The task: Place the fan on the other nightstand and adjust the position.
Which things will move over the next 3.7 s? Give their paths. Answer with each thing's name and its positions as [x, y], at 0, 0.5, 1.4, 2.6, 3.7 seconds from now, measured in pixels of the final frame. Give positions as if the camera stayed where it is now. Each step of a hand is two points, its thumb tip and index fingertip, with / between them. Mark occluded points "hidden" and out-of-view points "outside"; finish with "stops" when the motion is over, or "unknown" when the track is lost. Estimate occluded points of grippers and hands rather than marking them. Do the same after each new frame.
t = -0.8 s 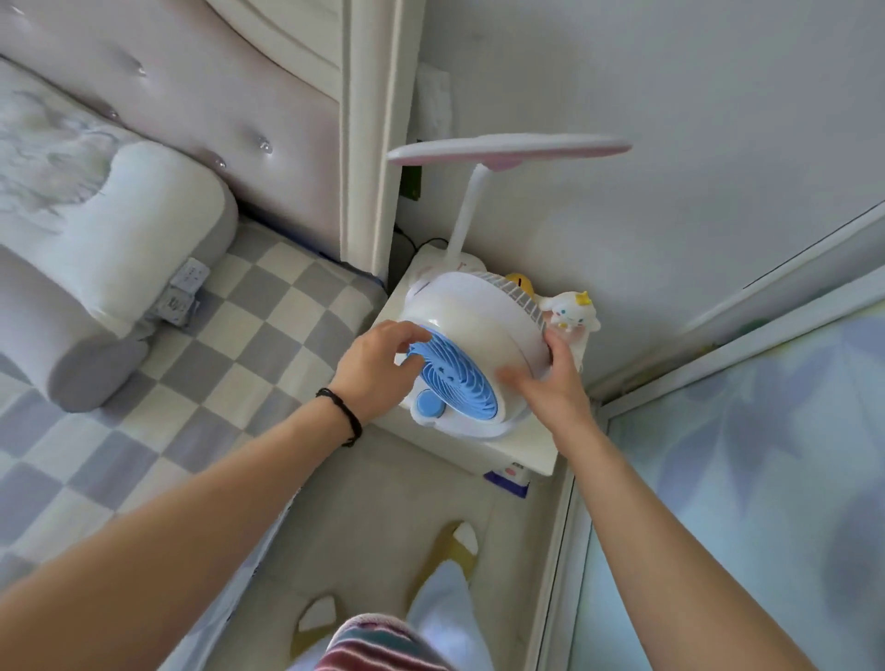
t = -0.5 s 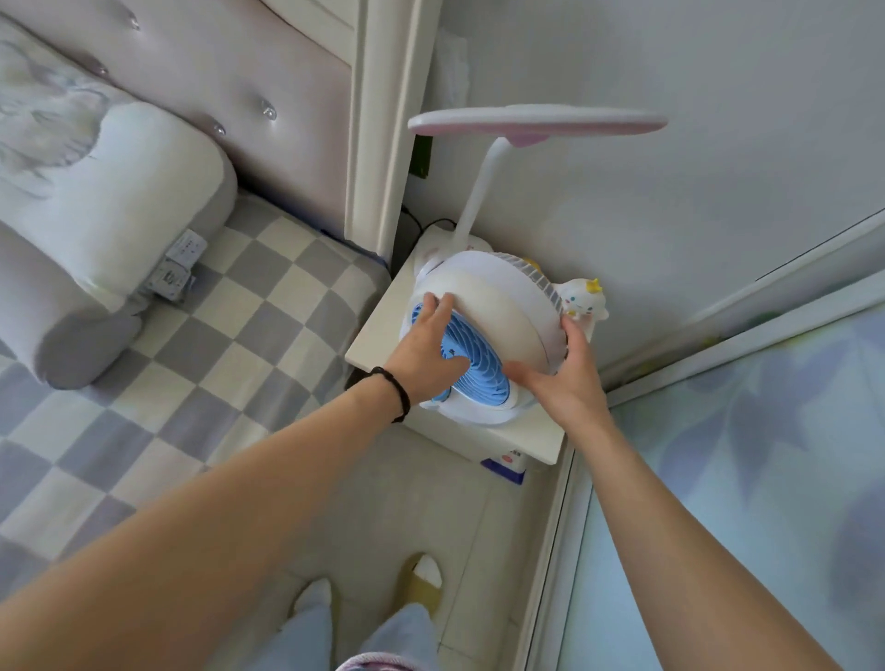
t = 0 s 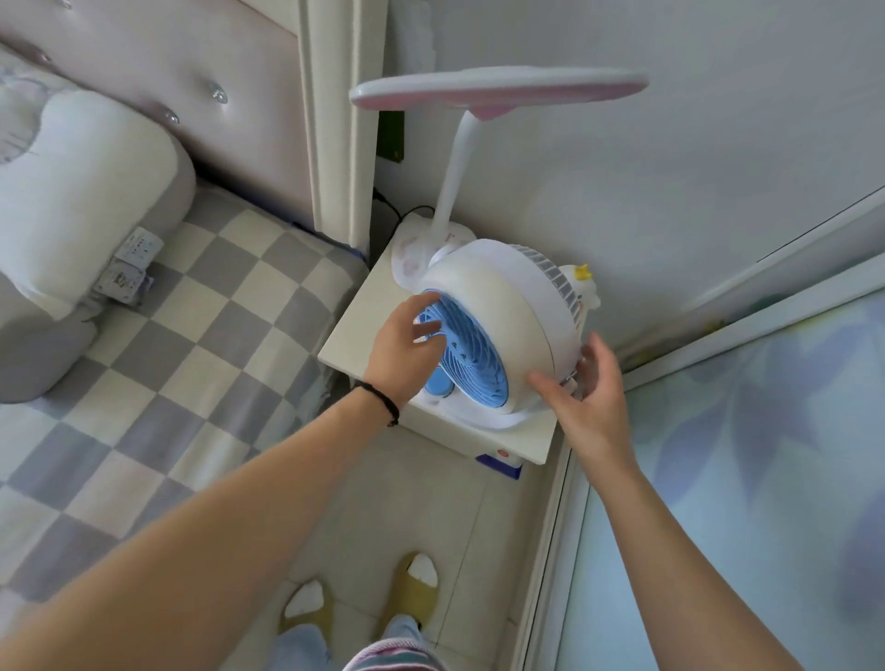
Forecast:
white desk fan with blue grille: [495, 332] [494, 324] [501, 324] [525, 324] [526, 326]
left hand: [437, 337]/[438, 290] [452, 409]/[442, 374] [452, 409]/[438, 369] [475, 372]/[450, 340] [462, 379]/[453, 359]
right hand: [525, 377]/[582, 329] [535, 404]/[561, 374] [505, 353]/[574, 272] [518, 360]/[596, 309] [495, 371]/[592, 314]

